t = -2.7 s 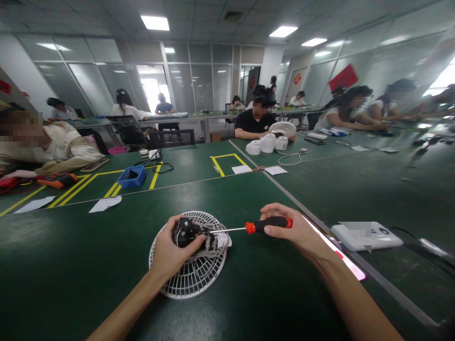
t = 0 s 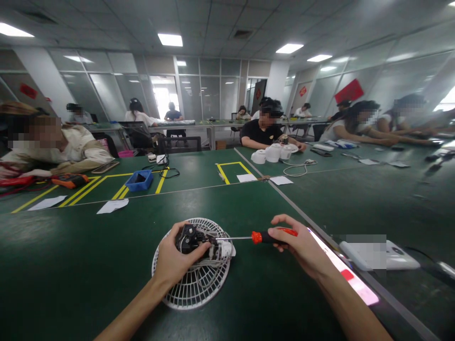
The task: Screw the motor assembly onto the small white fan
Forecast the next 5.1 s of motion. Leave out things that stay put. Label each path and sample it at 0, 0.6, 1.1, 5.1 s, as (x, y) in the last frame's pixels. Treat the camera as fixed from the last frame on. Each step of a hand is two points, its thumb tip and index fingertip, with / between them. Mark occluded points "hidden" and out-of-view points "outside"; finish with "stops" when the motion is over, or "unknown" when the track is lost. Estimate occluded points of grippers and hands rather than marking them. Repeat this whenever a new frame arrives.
white fan grille with black motor assembly: (193, 259) (193, 259) (195, 260) (36, 307)
red and black screwdriver: (258, 237) (273, 225) (254, 248) (259, 247)
left hand: (207, 241)/(192, 227) (207, 242)/(193, 226) (206, 242)/(194, 227) (168, 264)/(175, 259)
right hand: (266, 229)/(273, 225) (282, 213)/(286, 214) (235, 233)/(236, 223) (219, 264)/(214, 262)

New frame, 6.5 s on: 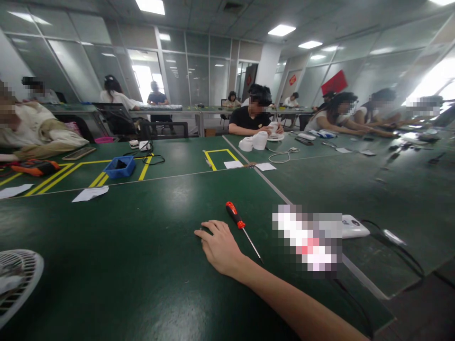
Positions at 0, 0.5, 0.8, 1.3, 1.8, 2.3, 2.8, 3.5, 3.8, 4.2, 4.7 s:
white fan grille with black motor assembly: (13, 282) (99, 251) (133, 239) (174, 224) (183, 221) stops
right hand: (203, 240)/(194, 233) (203, 240)/(194, 232) (204, 239)/(195, 233) (205, 243)/(197, 244) (204, 250)/(196, 251) (201, 257)/(196, 260) (203, 254)/(196, 258) (197, 255)/(196, 259) (196, 255)/(196, 259) (195, 253)/(200, 260) (194, 253)/(202, 261)

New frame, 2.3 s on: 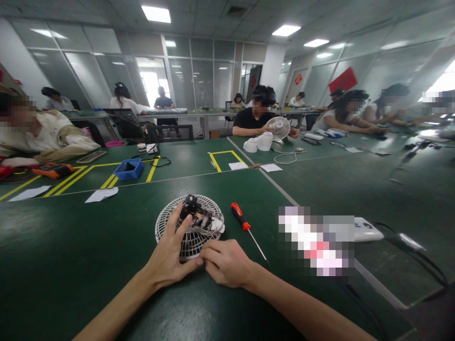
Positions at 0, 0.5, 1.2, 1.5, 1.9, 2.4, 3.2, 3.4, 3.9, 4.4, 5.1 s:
red and black screwdriver: (247, 226) (247, 226) (247, 226) (247, 226) (247, 226) (247, 226) (244, 223) (245, 224) (237, 219) (231, 222) (231, 223)
left hand: (199, 254)/(190, 216) (191, 252)/(197, 243) (191, 252)/(196, 250) (193, 252)/(195, 251) (191, 252)/(194, 254) (189, 251)/(193, 254) (189, 252)/(190, 254) (188, 251)/(191, 253) (187, 250)/(188, 252) (184, 247)/(186, 246) (184, 246)/(185, 247)
right hand: (206, 258)/(201, 261) (208, 255)/(201, 258) (202, 256)/(201, 260) (201, 256)/(201, 260) (200, 254)/(205, 261) (199, 254)/(207, 262) (239, 216)/(241, 205) (239, 218)/(240, 207) (244, 210)/(243, 198) (238, 214)/(244, 209) (238, 215)/(244, 209)

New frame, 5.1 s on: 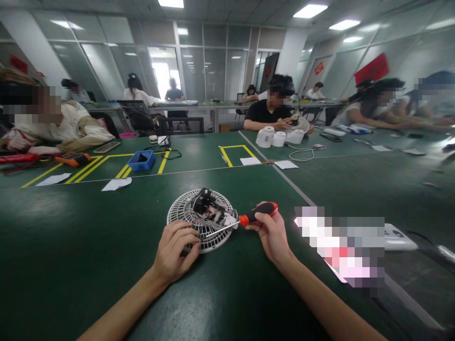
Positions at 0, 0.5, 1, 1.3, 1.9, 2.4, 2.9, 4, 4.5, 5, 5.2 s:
red and black screwdriver: (244, 221) (243, 220) (237, 217) (236, 227) (236, 235) (238, 234) (238, 240) (237, 243) (239, 240) (260, 220) (267, 217)
left hand: (196, 240)/(198, 241) (195, 239)/(198, 239) (187, 231)/(191, 227) (184, 231)/(190, 227) (182, 235)/(187, 232) (183, 238)/(188, 237) (185, 244)/(191, 242) (184, 242)/(188, 245) (186, 241)/(192, 237) (195, 224)/(183, 201) (203, 204)/(200, 183)
right hand: (254, 213)/(259, 207) (252, 213)/(260, 209) (249, 221)/(255, 207) (247, 226)/(248, 223) (251, 246)/(248, 232) (254, 245)/(252, 232) (247, 236)/(249, 242) (243, 236)/(246, 241) (246, 237)/(250, 237) (267, 217)/(272, 220) (273, 212)/(277, 216)

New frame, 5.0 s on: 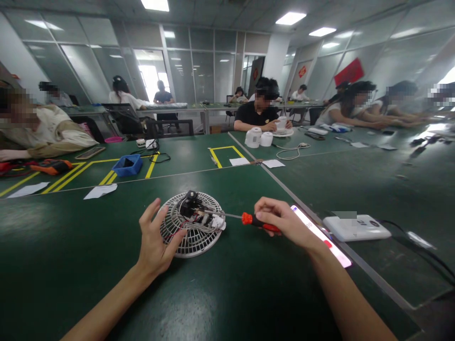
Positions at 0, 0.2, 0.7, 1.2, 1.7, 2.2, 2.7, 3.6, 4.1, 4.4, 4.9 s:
white fan grille with black motor assembly: (191, 221) (191, 221) (191, 223) (188, 229) (187, 229) (189, 234) (187, 239) stops
left hand: (183, 227)/(167, 205) (191, 206)/(187, 186) (194, 207)/(193, 195) (192, 212)/(190, 199) (195, 215)/(189, 199) (198, 220)/(190, 203) (197, 222)/(188, 207) (197, 227)/(187, 209) stops
right hand: (252, 215)/(258, 218) (259, 210)/(263, 214) (255, 213)/(259, 217) (252, 215)/(258, 219) (251, 217)/(257, 219) (253, 220)/(258, 222) (254, 228)/(259, 217) (254, 234)/(249, 211) (250, 215)/(254, 229) (252, 235)/(253, 220) (249, 225)/(254, 231)

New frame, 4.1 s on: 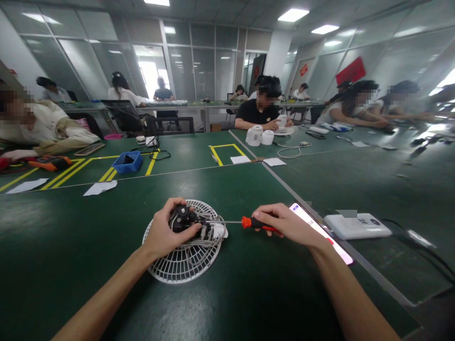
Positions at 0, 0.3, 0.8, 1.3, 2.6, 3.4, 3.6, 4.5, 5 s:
right hand: (251, 214)/(256, 228) (254, 234)/(255, 218) (250, 223)/(255, 230) (250, 228)/(248, 222) (252, 218)/(256, 230) (251, 216)/(254, 226) (251, 215)/(250, 219) (251, 227)/(253, 225) (250, 221)/(251, 229)

